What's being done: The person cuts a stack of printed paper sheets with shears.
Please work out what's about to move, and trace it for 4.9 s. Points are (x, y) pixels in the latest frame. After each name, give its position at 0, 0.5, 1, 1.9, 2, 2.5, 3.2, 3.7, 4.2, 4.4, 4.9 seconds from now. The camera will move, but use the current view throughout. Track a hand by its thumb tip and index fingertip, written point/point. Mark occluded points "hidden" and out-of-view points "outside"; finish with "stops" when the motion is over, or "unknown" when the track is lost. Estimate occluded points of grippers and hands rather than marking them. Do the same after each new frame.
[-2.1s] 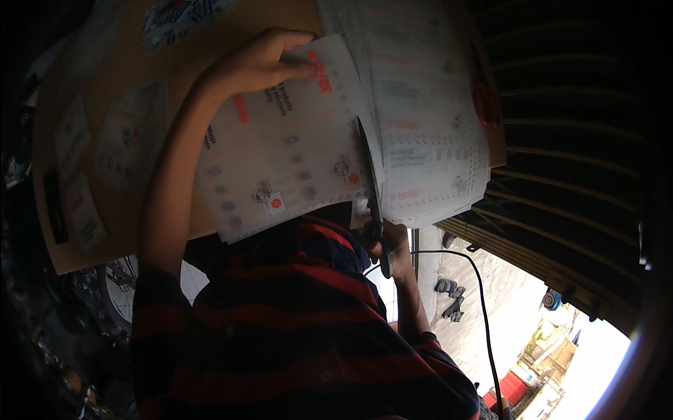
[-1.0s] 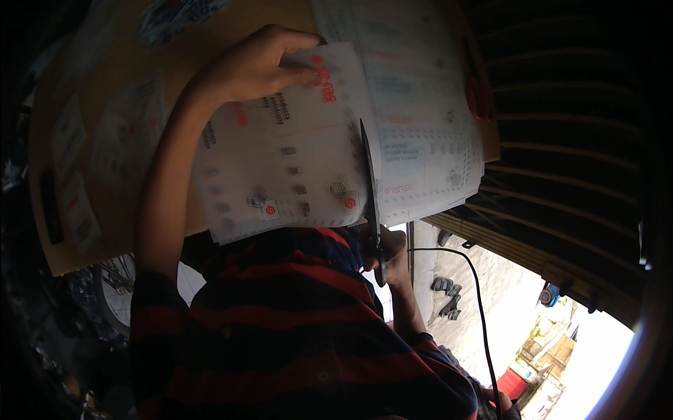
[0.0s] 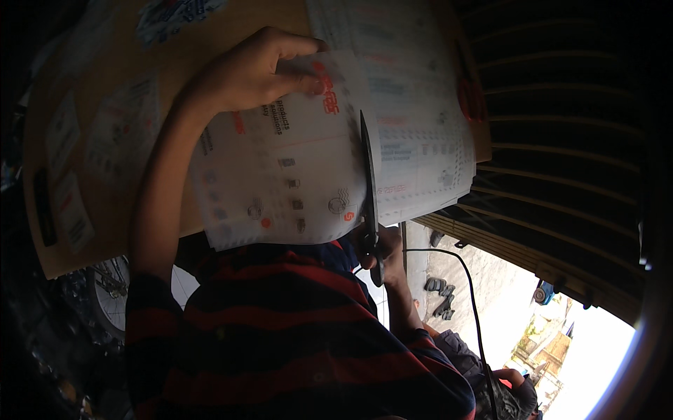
large black shears: (371, 205) (370, 202) (370, 200) (371, 172) (370, 197) (368, 200) (368, 200) (366, 192) (364, 186) (359, 183) (374, 177)
translucent printed sheets with orange logos: (280, 155) (280, 161) (280, 169) (285, 189) (283, 193) (275, 198) (277, 202) (272, 200) (269, 198) (267, 193) (244, 153)
thin trimmed paper strip: hidden hidden hidden hidden hidden hidden hidden hidden (363, 132) (357, 123) (244, 68)
left hand: (331, 92)/(315, 78) (331, 100)/(325, 75) (320, 102)/(332, 71) (322, 121)/(352, 71) (322, 126)/(352, 74) (320, 136)/(353, 84) (324, 143)/(357, 81) (319, 141)/(347, 76) (318, 138)/(344, 70) (315, 134)/(341, 69) (248, 79)/(255, 37)
right hand: (358, 266)/(354, 239) (352, 261)/(355, 238) (348, 262)/(356, 237) (347, 258)/(353, 228) (347, 259)/(353, 226) (359, 265)/(354, 230) (351, 242)/(355, 229) (351, 233)/(354, 227) (352, 231)/(355, 225) (346, 221)/(351, 220) (362, 211)/(355, 219)

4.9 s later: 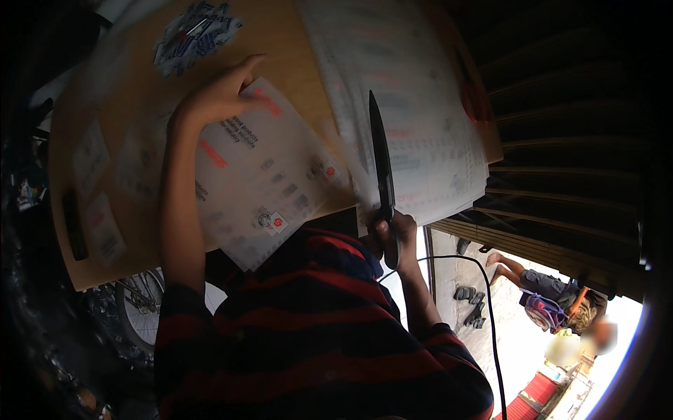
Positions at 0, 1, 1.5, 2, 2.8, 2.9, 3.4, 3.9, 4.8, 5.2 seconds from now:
large black shears: (385, 187) (390, 185) (379, 199) (411, 155) stops
translucent printed sheets with orange logos: (265, 173) (262, 173) (262, 173) (259, 164) (314, 176) (311, 183) (313, 97) (257, 64) (254, 68) (262, 81)
thin trimmed paper strip: (255, 97) (113, 73) hidden hidden hidden hidden hidden hidden hidden hidden
left hand: (261, 106)/(263, 66) (114, 40)/(113, 37) (219, 131)/(214, 94) (279, 223)/(294, 204) (306, 236)/(322, 229) (312, 249)/(326, 242) (244, 115)/(213, 87) (199, 85)/(172, 67) (185, 92)/(182, 83) (213, 114)/(210, 101)
right hand: (376, 220)/(372, 229) (388, 221)/(375, 228) (379, 238)/(371, 241) (408, 188)/(426, 183) (403, 144)/(389, 162) (373, 153)/(369, 164) (369, 96)/(366, 75) (329, 60)/(330, 47) (323, 70)/(320, 55) (330, 66)/(325, 59)

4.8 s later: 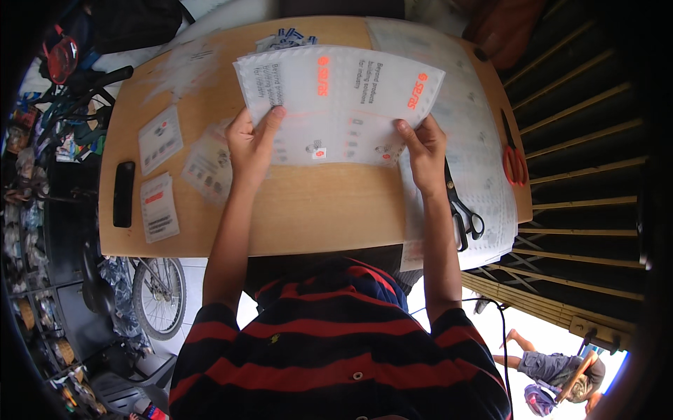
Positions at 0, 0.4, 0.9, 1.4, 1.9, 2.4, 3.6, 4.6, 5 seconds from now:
large black shears: (455, 199) (455, 199) (455, 199) (455, 199) (455, 199) (450, 184) (470, 222) (374, 230) (375, 228)
translucent printed sheets with orange logos: (339, 105) (342, 118) (348, 126) (348, 125) (348, 125) (345, 129) (340, 115) (351, 125) (353, 126)
left hand: (282, 110)/(278, 101) (299, 137)/(297, 124) (313, 141)/(312, 130) (310, 141)/(309, 130) (315, 149)/(311, 131) (317, 147)/(313, 133) (310, 137)/(304, 119) (314, 142)/(309, 123) (317, 140)/(312, 125)
right hand: (398, 122)/(396, 108) (404, 120)/(399, 112) (407, 124)/(405, 125) (404, 125)/(405, 127) (403, 125)/(404, 122) (458, 197)/(463, 187) (463, 287)/(445, 245) (363, 313)/(370, 252) (365, 308)/(370, 253)

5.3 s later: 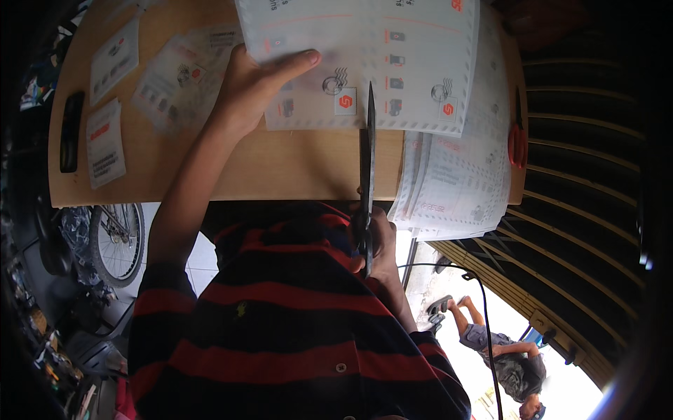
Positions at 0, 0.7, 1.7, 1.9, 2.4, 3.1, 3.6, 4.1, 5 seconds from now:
translucent printed sheets with orange logos: (361, 52) (362, 57) (380, 68) (383, 68) (381, 68) (383, 72) stops
left hand: (316, 59)/(312, 44) (315, 60)/(311, 42) (325, 71)/(322, 51) (329, 74)/(325, 53) (325, 72)/(322, 52) (331, 77)/(327, 57) (333, 80)/(330, 59) (334, 90)/(332, 65) (338, 92)/(337, 74)
right hand: (347, 273)/(354, 205) (335, 264)/(351, 208) (337, 271)/(349, 208) (336, 267)/(350, 204) (336, 259)/(353, 204) (338, 260)/(353, 203) (334, 250)/(353, 200) (340, 243)/(357, 193) (335, 246)/(359, 192)

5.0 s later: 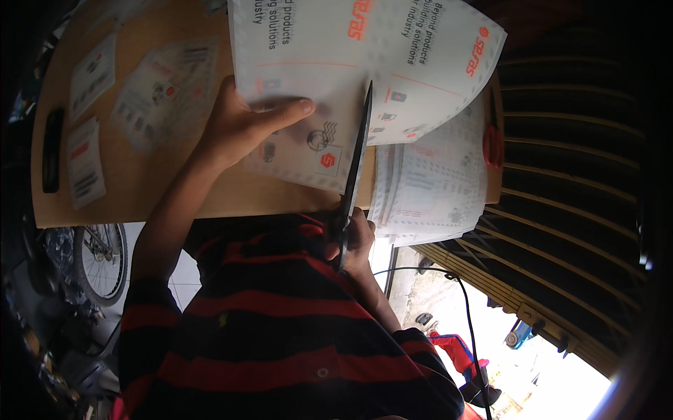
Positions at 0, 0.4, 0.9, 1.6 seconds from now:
left hand: (308, 106)/(307, 88) (314, 113)/(313, 96) (313, 113)/(314, 95) (316, 119)/(319, 99)
right hand: (314, 257)/(334, 202) (316, 254)/(333, 201) (318, 250)/(337, 203) (326, 257)/(341, 217)

